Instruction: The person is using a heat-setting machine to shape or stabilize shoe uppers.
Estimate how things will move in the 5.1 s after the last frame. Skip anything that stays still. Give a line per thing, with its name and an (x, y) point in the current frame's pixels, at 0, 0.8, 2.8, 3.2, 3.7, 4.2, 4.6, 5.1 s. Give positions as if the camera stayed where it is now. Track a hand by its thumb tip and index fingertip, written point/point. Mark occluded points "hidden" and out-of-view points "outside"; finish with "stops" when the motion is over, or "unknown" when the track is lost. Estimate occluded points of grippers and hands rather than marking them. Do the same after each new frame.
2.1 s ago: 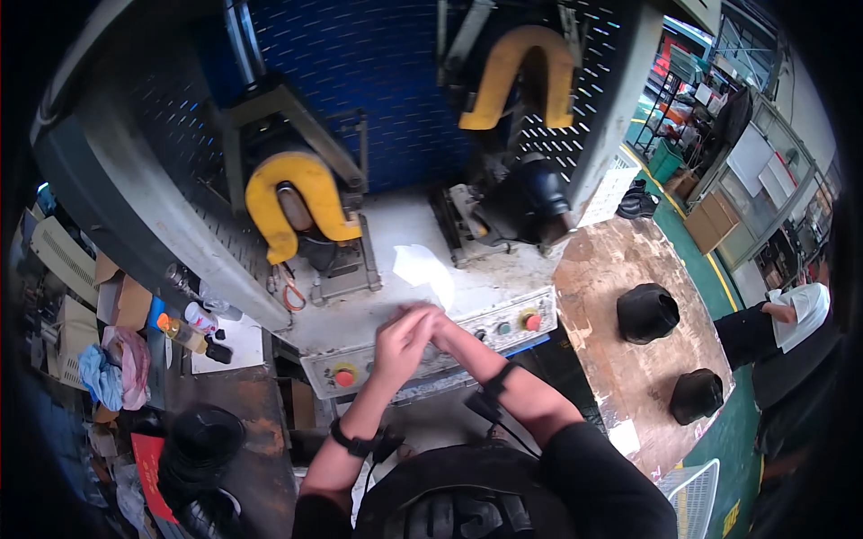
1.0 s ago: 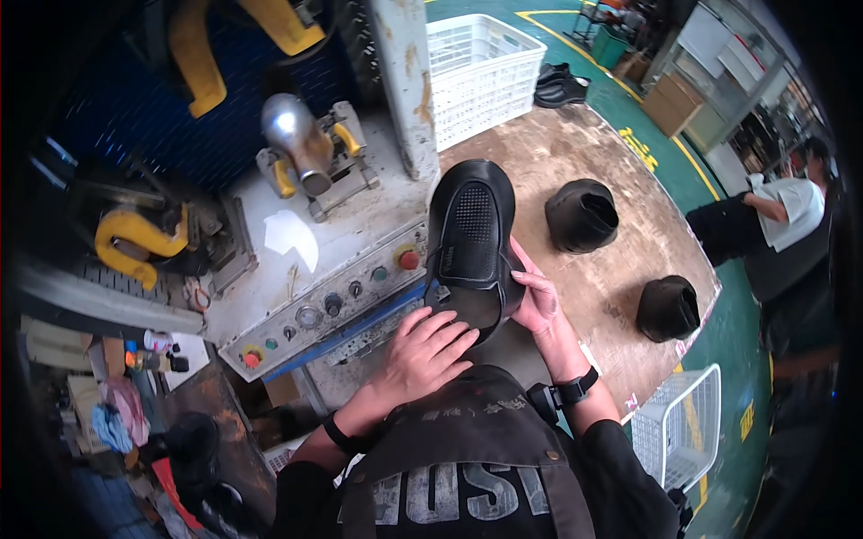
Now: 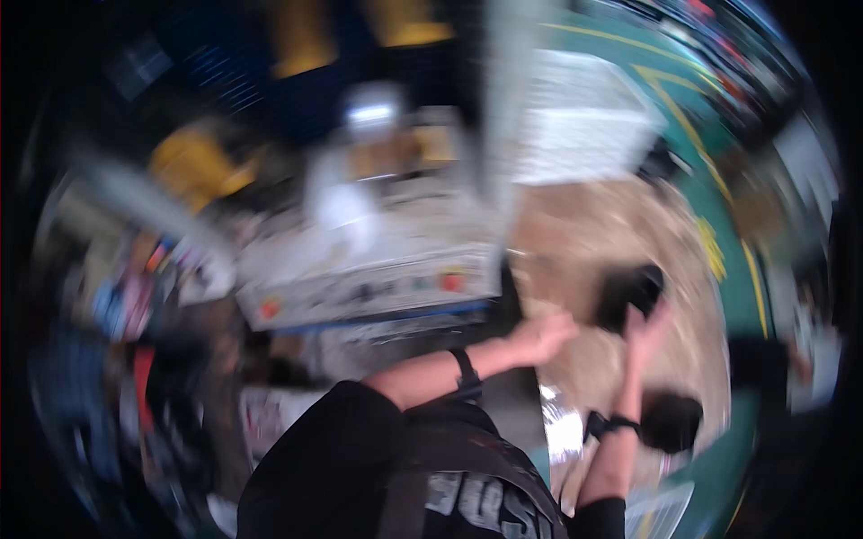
black leather shoe upper: (227, 190) (227, 190) (227, 190) (227, 190) (227, 190) (227, 190) (227, 190) (231, 284)
black leather shoe upper: hidden (178, 354) (372, 193) (374, 199) (388, 140) (461, 151) (457, 112) (391, 154)
left hand: (558, 343)/(572, 332) (168, 361)/(164, 355) (373, 74)/(401, 77) (372, 108)/(394, 95) (379, 160)/(401, 130) (320, 254)/(330, 248) (203, 221)/(194, 211) (224, 302)/(219, 289)
right hand: (634, 309)/(662, 297) (406, 282)/(412, 260) (463, 171)/(437, 177) (464, 229)/(439, 223) (450, 173)/(448, 175) (442, 177)/(446, 182) (443, 146)/(451, 150) (435, 196)/(411, 217)

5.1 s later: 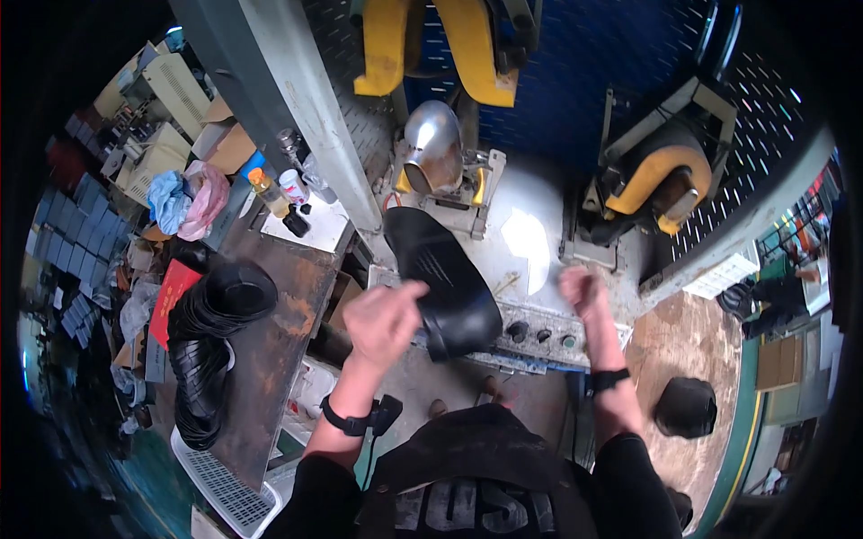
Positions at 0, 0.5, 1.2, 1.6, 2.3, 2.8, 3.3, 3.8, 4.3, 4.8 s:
black leather shoe upper: (445, 286) (591, 372) (682, 524) (681, 511) hidden hidden (666, 519) stops
black leather shoe upper: hidden hidden hidden hidden (228, 300) (232, 299) (330, 357) (362, 366) (421, 211) (422, 214)
left hand: (417, 299)/(424, 283) (529, 452)/(553, 434) (671, 530)/(683, 534) (636, 504)/(651, 503) (270, 336)/(270, 327) (211, 297)/(204, 286) (290, 351)/(301, 335) (364, 337)/(385, 326) (412, 76)/(448, 85) (421, 126)/(450, 125)
right hand: (607, 266)/(582, 275) (603, 406)/(594, 388) outside (671, 511)/(692, 510) (668, 523)/(688, 538) (525, 390)/(525, 380) (304, 384)/(312, 368) (414, 364)/(420, 359) (493, 137)/(481, 142) (479, 276)/(452, 265)

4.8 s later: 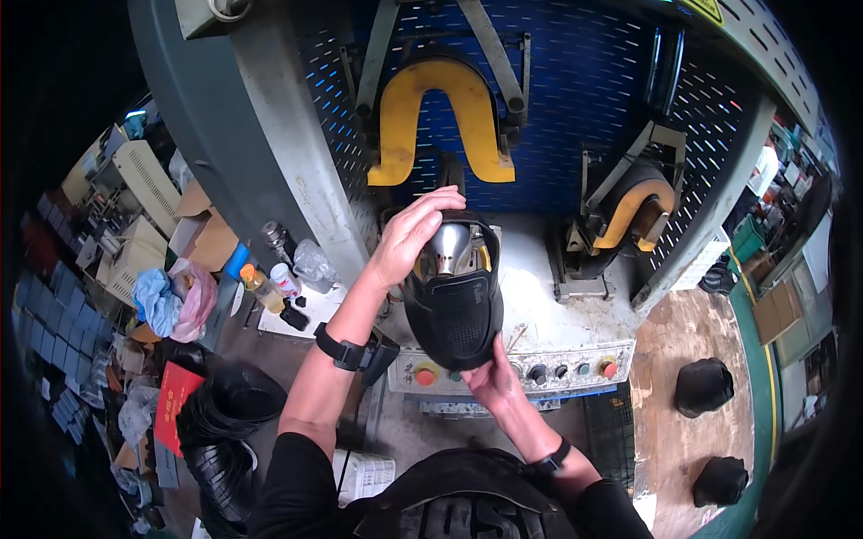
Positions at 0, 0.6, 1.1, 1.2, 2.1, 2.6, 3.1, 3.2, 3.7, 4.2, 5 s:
black leather shoe upper: (619, 242) (619, 242) (619, 242) (619, 242) (619, 242) (619, 242) (635, 343) (618, 410) (667, 424) (742, 487) (718, 477)
black leather shoe upper: (454, 294) (460, 266) (489, 246) (488, 244) (459, 234) (441, 255) stops
left hand: (440, 217)/(460, 211) (443, 253)/(457, 241) (414, 383)/(420, 372) (409, 384)/(414, 373) (424, 396)/(430, 389) (599, 308)/(597, 286) (625, 341)/(639, 331) (627, 399)/(647, 389) (622, 492)/(643, 475) (718, 501)/(730, 501) (509, 472)/(508, 468)
right hand: (496, 335)/(468, 332) (482, 279)/(472, 282) (476, 250)/(472, 254) (480, 249)/(475, 254) (466, 246)/(459, 253) (536, 344)/(521, 345) (660, 380)/(647, 375) (666, 385)/(639, 393) (681, 446)/(676, 428) (736, 520)/(740, 510) (731, 479)/(746, 478)

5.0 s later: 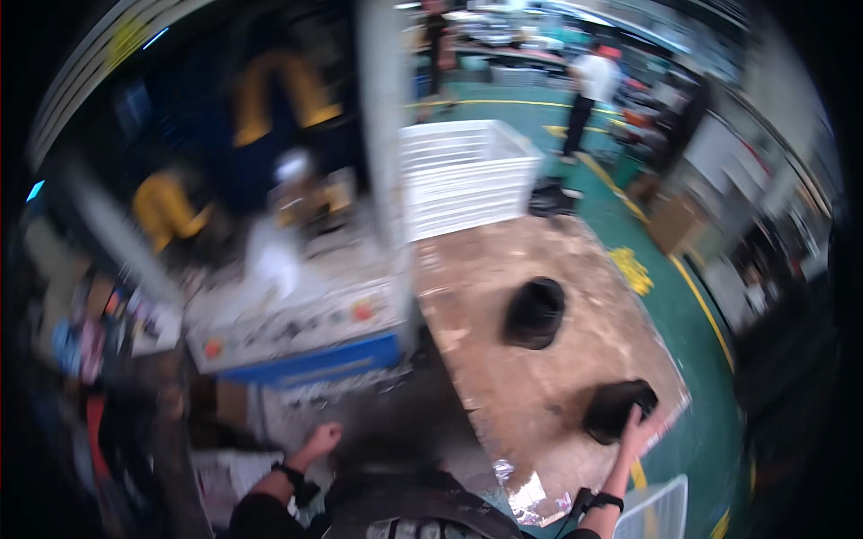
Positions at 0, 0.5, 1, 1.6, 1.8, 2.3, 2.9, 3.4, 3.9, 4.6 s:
black leather shoe upper: hidden (121, 400) (128, 393) (144, 375) (165, 391) (240, 236) (295, 213) (305, 223) (358, 201) (369, 173)
left hand: (341, 434)/(343, 431) (145, 401)/(144, 397) (119, 396)/(114, 390) (155, 366)/(157, 353) (185, 395)/(192, 393) (234, 215)/(255, 203) (293, 136)/(313, 139) (301, 167)/(315, 155) (301, 248)/(301, 222) (169, 272)/(168, 266)
right hand: (637, 410)/(662, 404) (439, 373)/(444, 357) (278, 373)/(279, 367) (174, 393)/(175, 381) (197, 400)/(200, 392) (319, 212)/(322, 217) (357, 198)/(341, 204) (366, 259)/(352, 259) (374, 249)/(373, 249) (370, 202)/(370, 213)

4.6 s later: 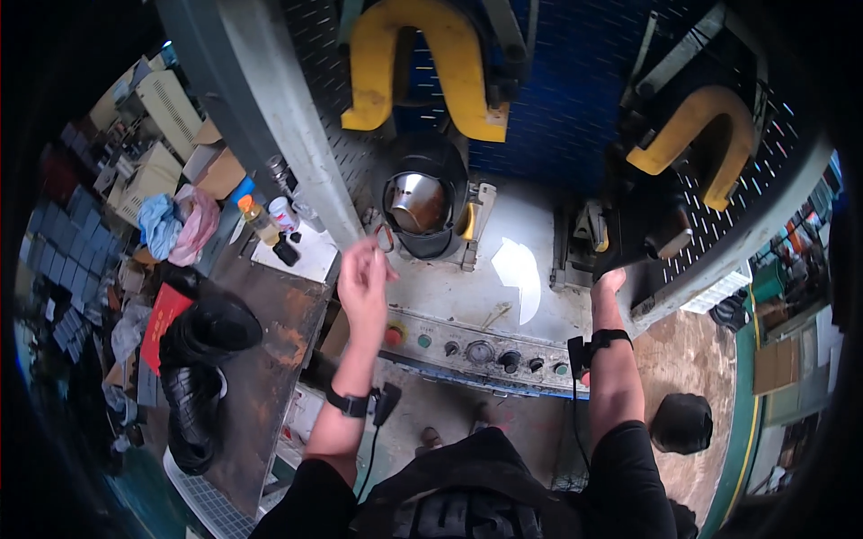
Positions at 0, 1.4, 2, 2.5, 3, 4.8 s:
black leather shoe upper: (423, 195) (653, 428) (718, 431) (694, 428) (681, 426) (681, 426)
black leather shoe upper: (645, 229) (614, 255) stops
black leather shoe upper: hidden hidden hidden hidden (210, 333) (412, 263)
left hand: (380, 254)/(379, 241) (567, 484)/(591, 472) (699, 430)/(708, 430) (626, 433)/(634, 429) (301, 377)/(305, 367) (363, 186)/(397, 177)
right hand: (617, 248)/(606, 253) (636, 456)/(638, 431) (700, 466)/(709, 463) (698, 429)/(714, 428) (653, 426)/(663, 422) (464, 231)/(458, 222)

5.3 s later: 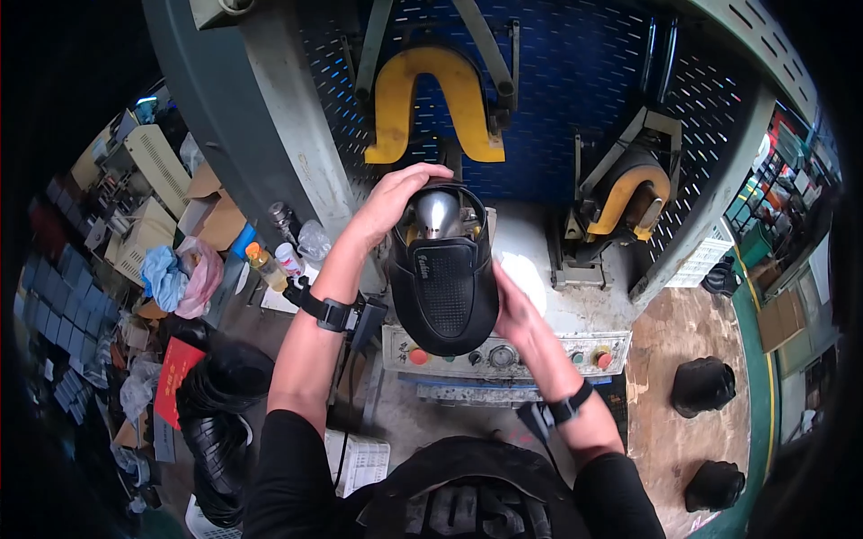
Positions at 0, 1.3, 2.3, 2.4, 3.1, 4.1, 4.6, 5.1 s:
black leather shoe upper: (604, 245) (604, 245) (604, 245) (604, 245) (589, 344) (696, 443) (728, 382) (710, 391)
black leather shoe upper: (442, 276) (496, 241) (534, 231) (414, 244) hidden hidden hidden hidden
left hand: (425, 175)/(447, 177) (382, 313)/(396, 312) (409, 335)/(423, 338) (442, 322)/(454, 326) (594, 318)/(618, 306) (653, 495)/(672, 491) (717, 403)/(728, 403) (714, 393)/(731, 378)
right hand: (491, 261)/(468, 261) (477, 234)/(483, 238) (459, 247)/(457, 252) (452, 253)/(448, 256) (651, 352)/(636, 349) (701, 479)/(699, 465) (738, 450)/(737, 432) (663, 473)/(658, 465)

